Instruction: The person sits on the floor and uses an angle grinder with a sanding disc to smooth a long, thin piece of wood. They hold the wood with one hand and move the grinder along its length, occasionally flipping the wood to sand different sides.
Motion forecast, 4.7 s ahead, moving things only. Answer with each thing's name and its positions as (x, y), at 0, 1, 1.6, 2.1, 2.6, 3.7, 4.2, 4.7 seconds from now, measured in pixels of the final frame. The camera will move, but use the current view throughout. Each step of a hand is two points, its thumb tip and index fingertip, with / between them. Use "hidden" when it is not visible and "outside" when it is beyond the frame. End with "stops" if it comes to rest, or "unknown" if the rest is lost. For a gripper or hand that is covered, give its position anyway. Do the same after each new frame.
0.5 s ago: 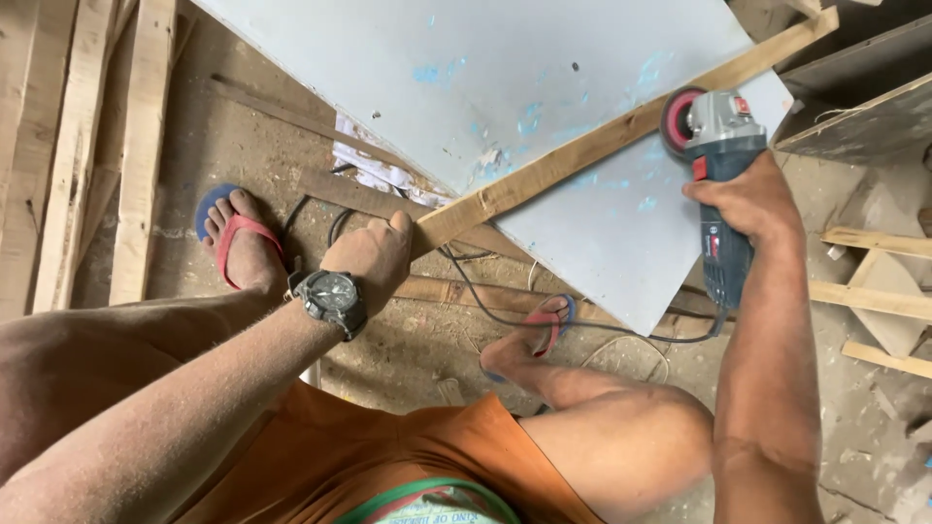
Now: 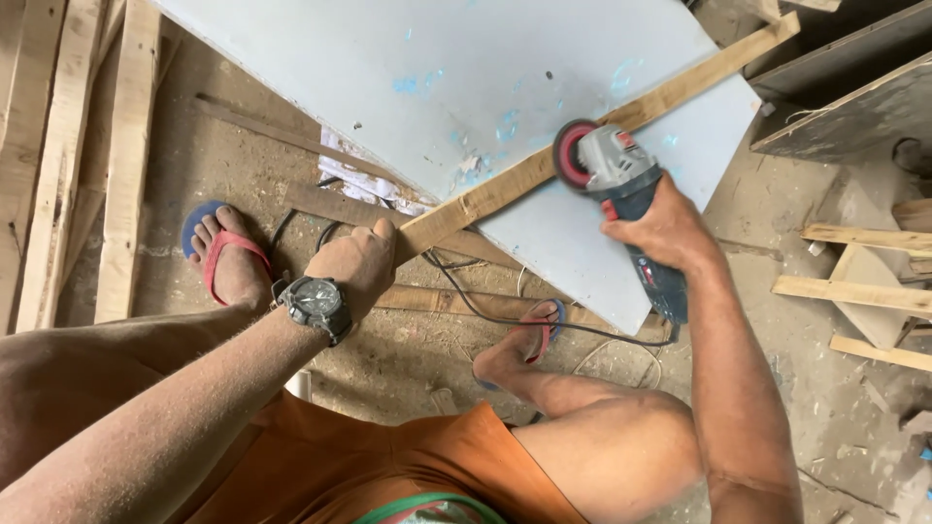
blue angle grinder with sanding disc: (631, 192) (670, 154) (613, 212) (648, 177) (577, 251) (737, 424) (753, 444) (718, 443)
right hand: (594, 227)/(632, 186) (630, 188)/(660, 157) (575, 247)/(612, 201) (612, 205)/(644, 169) (543, 277)/(581, 234) (765, 439)/(735, 378) (779, 459)/(754, 403) (755, 458)/(723, 397)

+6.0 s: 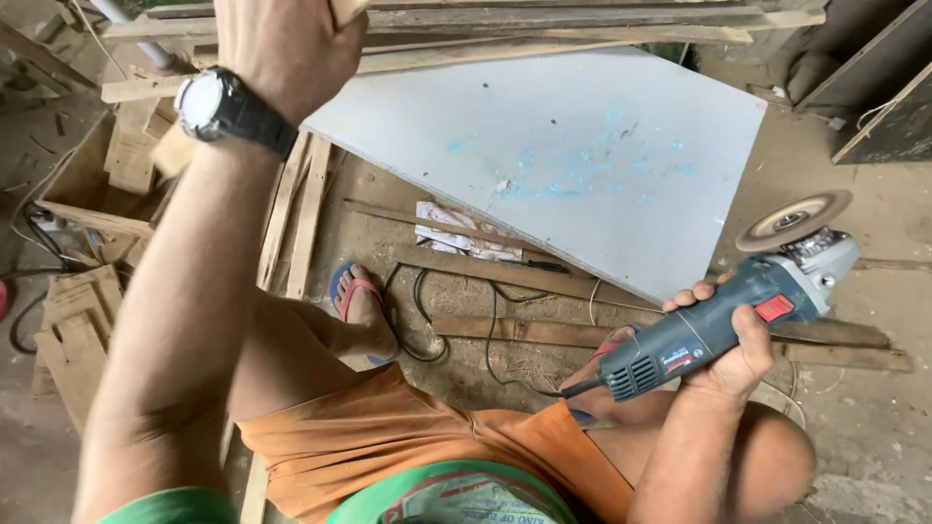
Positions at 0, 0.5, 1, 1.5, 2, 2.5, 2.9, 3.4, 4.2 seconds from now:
blue angle grinder with sanding disc: (731, 313) (686, 280) (572, 227) (566, 229) (599, 207) (594, 205) (646, 193) (594, 216) (653, 200)
long thin wooden strip: (178, 147) (343, 230) (373, 249) (394, 259) (391, 257) (390, 258) (394, 256) (399, 255) (389, 252)
left hand: (358, 7)/(334, 1) (313, 256)/(304, 238) (359, 276)/(351, 252) (378, 290)/(372, 258) (373, 289)/(366, 263) (371, 291)/(363, 262) (372, 289)/(363, 262) (364, 276)/(364, 264) (362, 260)/(356, 258)
right hand: (742, 314)/(724, 284) (652, 285)/(666, 275) (542, 253)/(575, 221) (540, 256)/(559, 227) (574, 232)/(588, 214) (568, 230)/(584, 206) (619, 214)/(638, 196) (570, 242)/(585, 218) (623, 215)/(645, 199)

